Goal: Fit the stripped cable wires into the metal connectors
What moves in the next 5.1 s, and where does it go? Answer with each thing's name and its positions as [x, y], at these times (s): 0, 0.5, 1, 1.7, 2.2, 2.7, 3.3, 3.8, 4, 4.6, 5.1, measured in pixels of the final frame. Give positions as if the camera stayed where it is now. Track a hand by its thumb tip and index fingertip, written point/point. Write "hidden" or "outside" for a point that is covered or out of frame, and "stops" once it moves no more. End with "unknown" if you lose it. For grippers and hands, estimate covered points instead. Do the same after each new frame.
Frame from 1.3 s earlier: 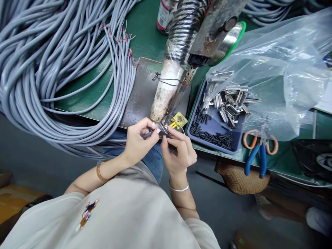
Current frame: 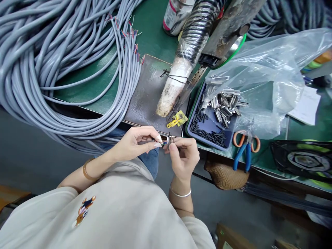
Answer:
metal D-sub connector: [170, 142] [163, 136] [166, 130] [169, 124] [170, 125] [168, 125] [169, 124] stops
grey cable with stripped coloured wires: [148, 142] [148, 138] [151, 133] [151, 128] stops
left hand: [165, 146]/[160, 147] [165, 143]/[156, 140] [165, 137]/[158, 135] [162, 126]/[161, 129] [163, 127]/[161, 129] [164, 129]/[160, 129] [161, 127]/[159, 129] [163, 126]/[160, 130] stops
right hand: [170, 144]/[172, 147] [200, 147]/[208, 141] [168, 139]/[168, 140] [169, 132]/[171, 135] [169, 131]/[171, 135] [170, 132]/[172, 135] [168, 130]/[170, 134] [166, 131]/[168, 135] [168, 132]/[170, 135] [169, 128]/[170, 131] [168, 129]/[170, 133]

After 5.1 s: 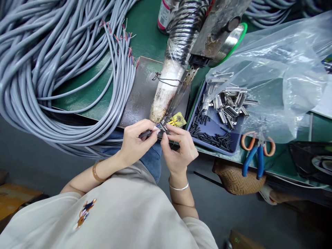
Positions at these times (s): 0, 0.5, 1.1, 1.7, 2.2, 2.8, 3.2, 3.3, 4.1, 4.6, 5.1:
right hand: [163, 134]/[165, 138] [164, 135]/[165, 139] [162, 133]/[163, 137] [163, 133]/[164, 139] [163, 132]/[166, 138] [163, 132]/[165, 137] [162, 132]/[164, 134] [163, 132]/[164, 136] [172, 138]/[174, 136] [165, 134]/[166, 136] [165, 135]/[166, 139]

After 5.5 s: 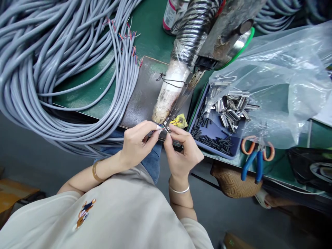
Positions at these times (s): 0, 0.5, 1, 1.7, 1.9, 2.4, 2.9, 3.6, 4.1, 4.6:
metal D-sub connector: [167, 128] [166, 129] [166, 128] [160, 142] [158, 141] [164, 144] [163, 144] [163, 134] [165, 130] [168, 128]
grey cable with stripped coloured wires: [148, 136] [148, 135] [149, 136] [141, 151] [141, 154] [143, 149] [143, 146] [145, 139] [146, 134] [146, 134]
thin solder wire: hidden hidden hidden [167, 133] [168, 134] [169, 137] [174, 136] [172, 136] [169, 135] [168, 132]
left hand: [160, 130]/[161, 133] [159, 129]/[159, 132] [159, 131]/[160, 133] [152, 152]/[156, 143] [153, 158]/[156, 157] [158, 150]/[156, 152] [160, 151]/[155, 151] [160, 144]/[151, 142] [156, 132]/[155, 135] [157, 129]/[158, 133]
right hand: [167, 134]/[167, 137] [165, 135]/[166, 138] [166, 136]/[166, 140] [161, 143]/[163, 147] [160, 142]/[164, 147] [166, 145]/[169, 150] [165, 146]/[164, 144] [173, 148]/[175, 147] [167, 140]/[167, 146] [167, 137]/[168, 142]

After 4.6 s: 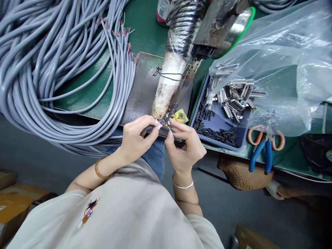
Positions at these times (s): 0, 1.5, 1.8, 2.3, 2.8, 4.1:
metal D-sub connector: [168, 123] [167, 129] [167, 143] [162, 143] [129, 124] [148, 112]
grey cable with stripped coloured wires: [147, 131] [150, 141] [148, 145] [141, 148] [124, 139] [136, 129]
thin solder wire: [169, 128] [172, 126] [174, 131] [179, 140] [183, 132] [186, 80]
left hand: [157, 126]/[158, 129] [159, 139]/[161, 143] [153, 148]/[157, 145] [152, 150]/[149, 150] [140, 148]/[146, 139] [154, 134]/[157, 123]
right hand: [168, 132]/[170, 137] [169, 135]/[170, 138] [170, 143]/[171, 148] [187, 156]/[184, 158] [180, 147]/[179, 142] [188, 89]/[177, 82]

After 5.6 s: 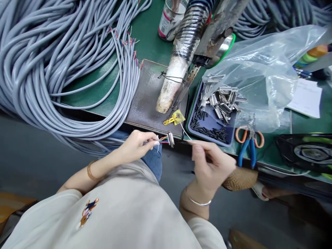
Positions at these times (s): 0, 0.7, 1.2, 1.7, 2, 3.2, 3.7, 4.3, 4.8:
metal D-sub connector: [171, 140] [172, 135] [161, 182] [169, 137] [169, 129] [167, 128] [165, 132] [165, 139] [169, 133]
grey cable with stripped coloured wires: [150, 142] [151, 143] [145, 171] [152, 140] [152, 135] [150, 135] [150, 143] [148, 146] [151, 139]
thin solder wire: [185, 132] [174, 128] [187, 112] [196, 101] [191, 129] [177, 132] [176, 132] [175, 131] [183, 131]
small black heat-shrink sleeve: hidden hidden hidden [212, 124] [202, 141] [164, 141] [161, 142] hidden hidden
left hand: [159, 143]/[158, 146] [161, 143]/[159, 143] [150, 178]/[147, 180] [165, 144]/[155, 146] [163, 137]/[156, 140] [160, 137]/[155, 141] [156, 144]/[164, 142] [161, 145]/[162, 149] [162, 139]/[159, 141]
right hand: [192, 143]/[186, 142] [165, 146]/[159, 148] unknown

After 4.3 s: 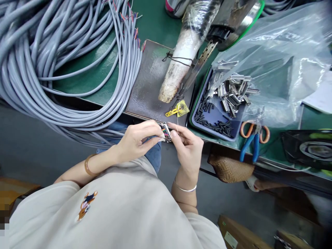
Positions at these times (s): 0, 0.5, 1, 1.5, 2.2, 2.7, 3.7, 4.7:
metal D-sub connector: [167, 131] [171, 125] [169, 117] [171, 112] [174, 109] [174, 108] [173, 109] [172, 111]
grey cable with stripped coloured wires: [148, 138] [152, 131] [151, 123] [154, 118] stops
thin solder wire: [177, 122] [187, 123] [179, 117] [174, 117] [175, 114] [174, 111] [172, 112] [174, 114]
left hand: [162, 138]/[163, 142] [164, 131]/[160, 134] [162, 120]/[160, 124] [162, 113]/[163, 118] [165, 110]/[167, 114] [165, 110]/[167, 114] [164, 110]/[167, 115] [163, 113]/[165, 116]
right hand: [171, 131]/[166, 125] [200, 137]/[201, 126] [171, 128]/[172, 131] [173, 123]/[174, 125] [175, 118]/[175, 119] [173, 115]/[173, 116] [171, 115]/[172, 117] [172, 117]/[173, 122]

